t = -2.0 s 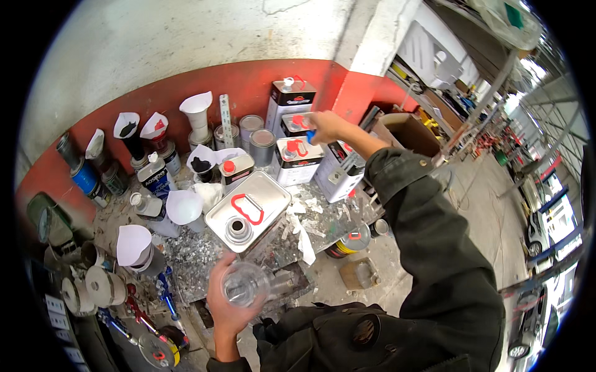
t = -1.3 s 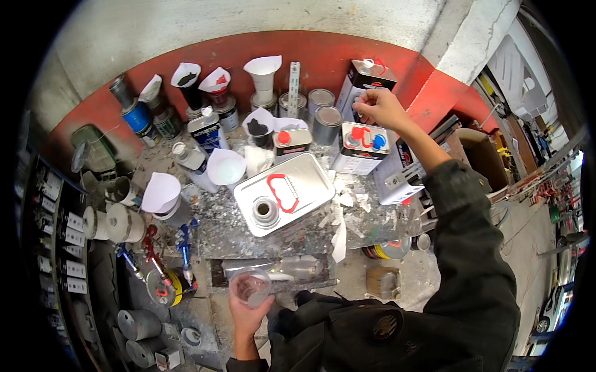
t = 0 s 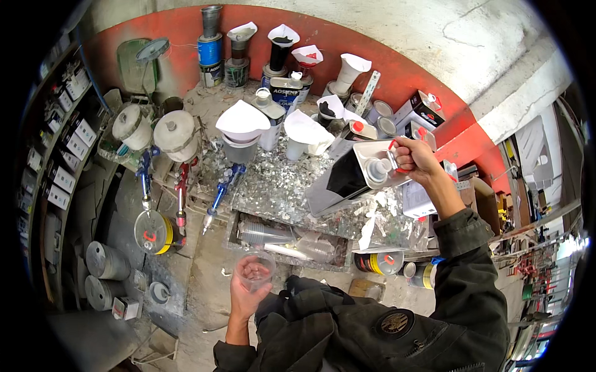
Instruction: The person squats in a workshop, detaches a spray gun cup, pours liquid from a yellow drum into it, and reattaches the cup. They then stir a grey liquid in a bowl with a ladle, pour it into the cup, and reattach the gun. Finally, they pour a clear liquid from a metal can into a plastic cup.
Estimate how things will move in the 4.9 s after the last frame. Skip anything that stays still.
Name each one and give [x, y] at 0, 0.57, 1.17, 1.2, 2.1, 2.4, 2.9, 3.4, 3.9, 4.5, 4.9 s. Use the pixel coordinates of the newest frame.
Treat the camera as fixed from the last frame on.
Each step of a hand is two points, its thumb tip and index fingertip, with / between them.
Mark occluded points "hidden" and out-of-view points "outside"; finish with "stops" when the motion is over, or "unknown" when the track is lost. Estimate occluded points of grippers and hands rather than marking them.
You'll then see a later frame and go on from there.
clear plastic cup: [255, 272] [273, 267] [291, 248] [290, 248] [255, 263] [251, 266] [244, 268] [242, 270] [243, 271] [248, 269] [247, 268]
Bonanza metal can with red handle: [356, 176] [366, 184] [338, 200] [336, 201] [288, 227] [284, 232] [283, 233] [281, 234] [282, 233] [284, 231] [286, 230]
left hand: [271, 285]/[254, 258] [283, 281]/[266, 252] [301, 265]/[282, 229] [300, 264]/[281, 229] [265, 274]/[242, 250] [260, 277]/[238, 255] [253, 278]/[232, 258] [251, 279]/[231, 260] [251, 279]/[231, 260] [257, 278]/[237, 258] [258, 277]/[238, 258]
right hand: [397, 138]/[399, 145] [389, 152]/[386, 164] [357, 168]/[353, 167] [354, 170]/[349, 169] [274, 227]/[268, 223] [263, 235]/[256, 232] [253, 242]/[246, 239] [250, 245]/[243, 242] [250, 245]/[242, 241] [258, 238]/[252, 234] [259, 236]/[253, 232]

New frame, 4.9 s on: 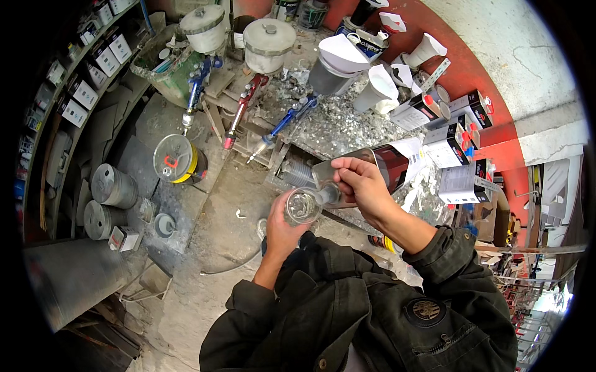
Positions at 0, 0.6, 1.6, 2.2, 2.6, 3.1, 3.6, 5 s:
clear plastic cup: [302, 206] [296, 209] [316, 203] [304, 207] [337, 196] [354, 178] [354, 184] [300, 208]
Bonanza metal can with red handle: [372, 169] [366, 174] [371, 172] [370, 171] [387, 165] [416, 159] [410, 161] hidden
left hand: [310, 219]/[294, 193] [303, 221]/[288, 196] [323, 218]/[311, 188] [310, 221]/[297, 192] [340, 213]/[333, 178] [361, 204]/[356, 159] [362, 208]/[353, 163] [309, 221]/[292, 193]
right hand: [339, 170]/[331, 165] [327, 178]/[318, 173] [366, 163]/[356, 157] [345, 173]/[335, 166] [400, 152]/[393, 144] [438, 138]/[428, 128] [430, 141]/[424, 131] [332, 175]/[328, 169]

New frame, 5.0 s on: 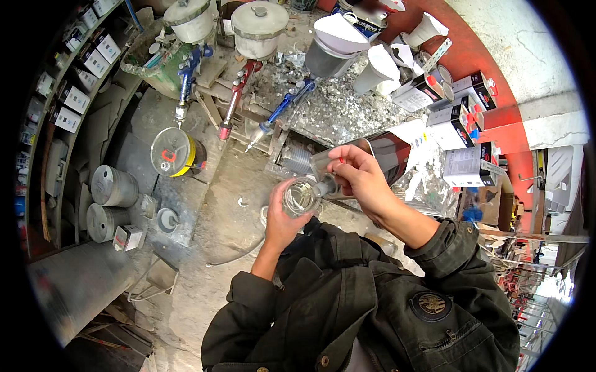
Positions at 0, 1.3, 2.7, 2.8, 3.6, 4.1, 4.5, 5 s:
clear plastic cup: [302, 197] [334, 178] [286, 96] [278, 98] [333, 78] [347, 106] [371, 135] [376, 139]
small blue cap: [475, 133] [475, 133] [475, 133] [475, 133] [475, 133] [475, 133] [470, 134] [491, 99]
left hand: [312, 210]/[293, 182] [347, 201]/[329, 157] [314, 121]/[262, 64] [307, 121]/[261, 65] [351, 108]/[322, 52] [363, 122]/[329, 70] [389, 152]/[346, 100] [395, 163]/[358, 112]
right hand: [334, 163]/[330, 156] [413, 132]/[407, 123] [463, 86]/[458, 79] [463, 90]/[458, 82] [474, 112]/[469, 100] [508, 167]/[505, 163] [473, 133]/[477, 133] [493, 107]/[491, 101]

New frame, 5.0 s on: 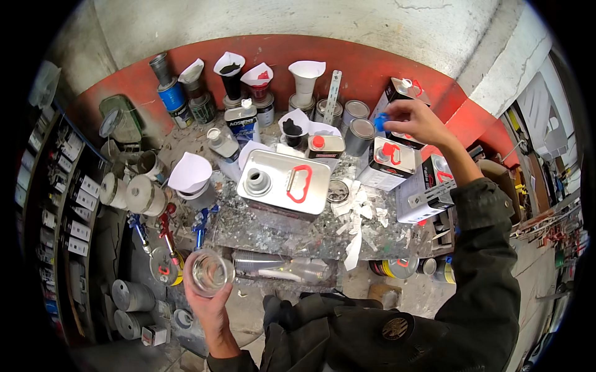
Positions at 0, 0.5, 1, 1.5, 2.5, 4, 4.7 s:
clear plastic cup: [209, 272] [204, 274] [198, 269] [197, 267] [194, 263] [186, 254] [243, 225]
Bonanza metal can with red handle: [282, 190] [282, 190] [282, 190] [282, 190] [282, 190] [450, 122] [472, 103]
small blue cap: [381, 122] [258, 169] [268, 166] [264, 168] [276, 167] [520, 80] [507, 92]
left hand: [229, 285]/[194, 254] [224, 289]/[196, 256] [214, 286]/[191, 252] unknown
right hand: [387, 130]/[388, 121] [269, 173]/[260, 163] [267, 159]/[270, 147] [270, 167]/[259, 161] [264, 160]/[285, 170] [463, 31]/[481, 51] [483, 71]/[494, 77]

